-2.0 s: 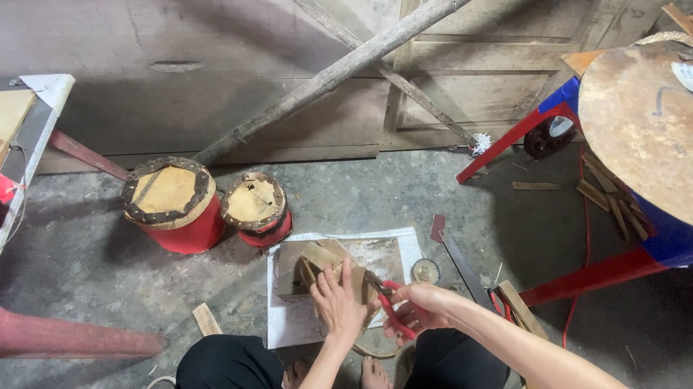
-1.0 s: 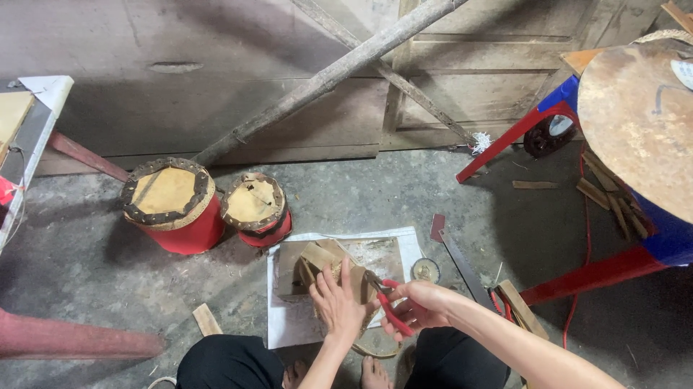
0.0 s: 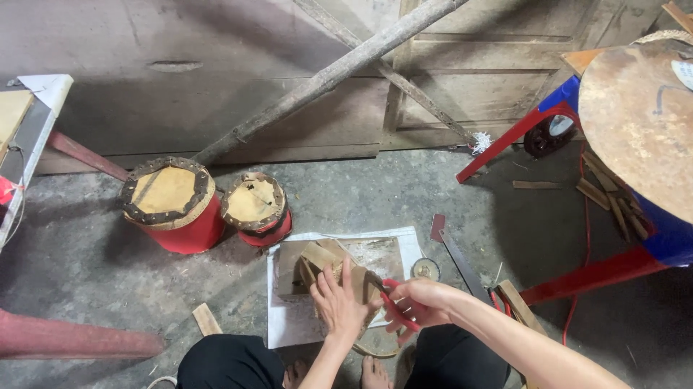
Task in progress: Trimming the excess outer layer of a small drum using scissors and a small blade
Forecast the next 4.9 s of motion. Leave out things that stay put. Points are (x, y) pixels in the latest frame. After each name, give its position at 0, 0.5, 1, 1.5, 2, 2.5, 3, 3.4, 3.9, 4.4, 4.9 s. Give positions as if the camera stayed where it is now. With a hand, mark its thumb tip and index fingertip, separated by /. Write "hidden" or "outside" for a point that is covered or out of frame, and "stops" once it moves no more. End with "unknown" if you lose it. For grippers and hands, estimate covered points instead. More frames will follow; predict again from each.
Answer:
left hand: (385, 304)/(344, 256) (380, 303)/(344, 256) (384, 306)/(348, 257) (385, 307)/(350, 258) (383, 306)/(350, 258) (378, 302)/(345, 257) (351, 299)/(342, 257) (383, 303)/(341, 256) (385, 301)/(342, 256) (383, 304)/(343, 258) (376, 303)/(344, 259)

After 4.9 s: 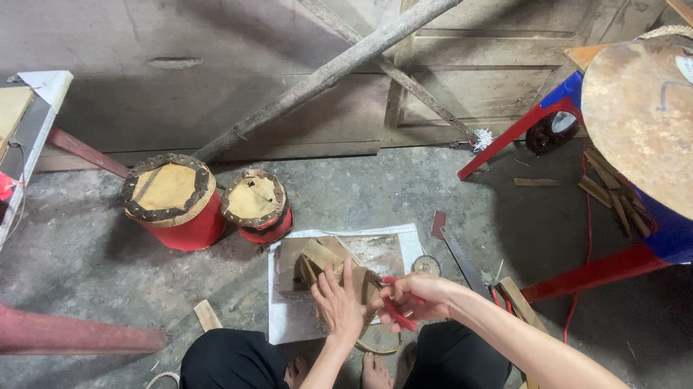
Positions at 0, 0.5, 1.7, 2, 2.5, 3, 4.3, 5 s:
red-handled snips: (392, 296) (390, 295) (396, 299) (385, 293) (405, 305) (400, 302) (393, 297) (399, 300)
left hand: (376, 301)/(345, 257) (368, 300)/(346, 257) (391, 306)/(353, 260) stops
right hand: (402, 301)/(382, 302) (397, 298)/(383, 296) (398, 305)/(397, 313) (399, 310)/(398, 305) (423, 315)/(407, 307) (414, 308)/(408, 303) (401, 306)/(391, 307) (419, 313)/(393, 302)

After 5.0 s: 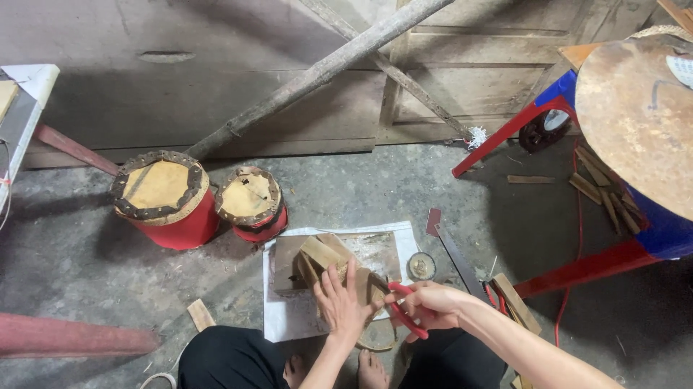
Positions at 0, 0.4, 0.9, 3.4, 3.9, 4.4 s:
small wooden drum: (338, 277) (335, 273) (321, 255) hidden hidden (302, 259)
red-handled snips: (397, 299) (475, 256) (446, 335) stops
red and black pliers: (495, 297) (495, 297) (495, 297) (487, 305) (467, 304) (460, 299)
left hand: (385, 304)/(349, 258) (372, 289)/(333, 244) (350, 262)/(310, 217) unknown
right hand: (416, 312)/(391, 301) (482, 272)/(471, 261) (468, 320)/(476, 315) (511, 320)/(506, 316) (475, 316)/(496, 309) (462, 305)/(465, 295)

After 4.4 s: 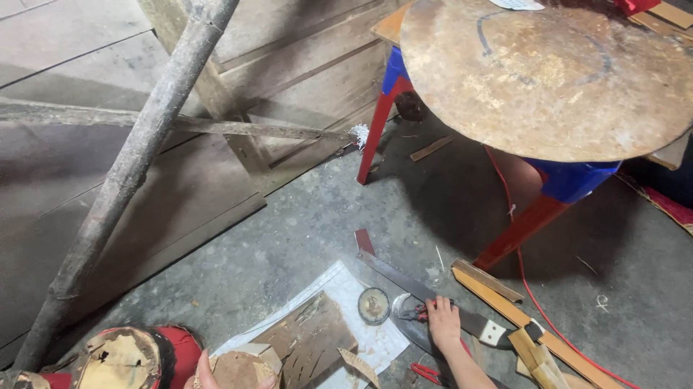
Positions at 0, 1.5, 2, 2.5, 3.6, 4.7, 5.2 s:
small wooden drum: (240, 370) (246, 376) (252, 370) (252, 372) (255, 370) (250, 373) (255, 376)
red and black pliers: (424, 313) (267, 322) (243, 335) (240, 345) (232, 341) (264, 334) (280, 334)
left hand: (212, 369)/(206, 349) (274, 364)/(213, 333) (264, 368)/(221, 328) (284, 351)/(217, 330) (261, 373)/(222, 327) (292, 350)/(219, 330) (292, 356)/(221, 332)
right hand: (431, 312)/(429, 298) (289, 309)/(281, 284) (278, 309)/(271, 295) (278, 312)/(269, 303) (268, 307)/(253, 300) (301, 320)/(305, 320) (311, 317)/(324, 319)

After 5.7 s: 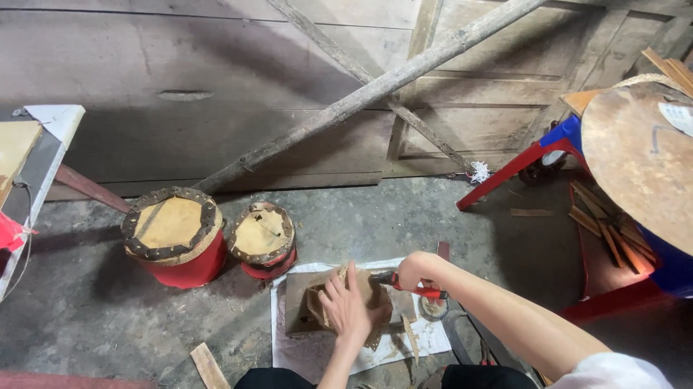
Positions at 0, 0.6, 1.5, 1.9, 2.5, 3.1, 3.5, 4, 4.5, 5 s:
small wooden drum: (350, 306) (355, 317) (358, 321) (352, 318) (354, 314) (356, 314) (353, 315) (347, 313) (352, 317) (353, 315)
red and black pliers: (403, 282) (414, 310) (411, 294) (418, 312) (415, 316) (416, 315) (411, 302) (415, 297) (409, 321) (412, 326)
left hand: (364, 305)/(347, 260) (402, 326)/(360, 277) (409, 321)/(360, 275) (393, 324)/(353, 277) (397, 327)/(362, 280) (397, 327)/(361, 279) (395, 325)/(362, 279) (378, 312)/(335, 271) (390, 325)/(353, 281) (394, 329)/(361, 286)
right hand: (416, 284)/(420, 291) (409, 317)/(421, 321) (424, 306)/(431, 287) (425, 324)/(431, 328) (415, 320)/(419, 333) (417, 320)/(419, 327) (430, 300)/(436, 293) (441, 307)/(439, 300) (414, 329)/(414, 336) (417, 336)/(420, 349)

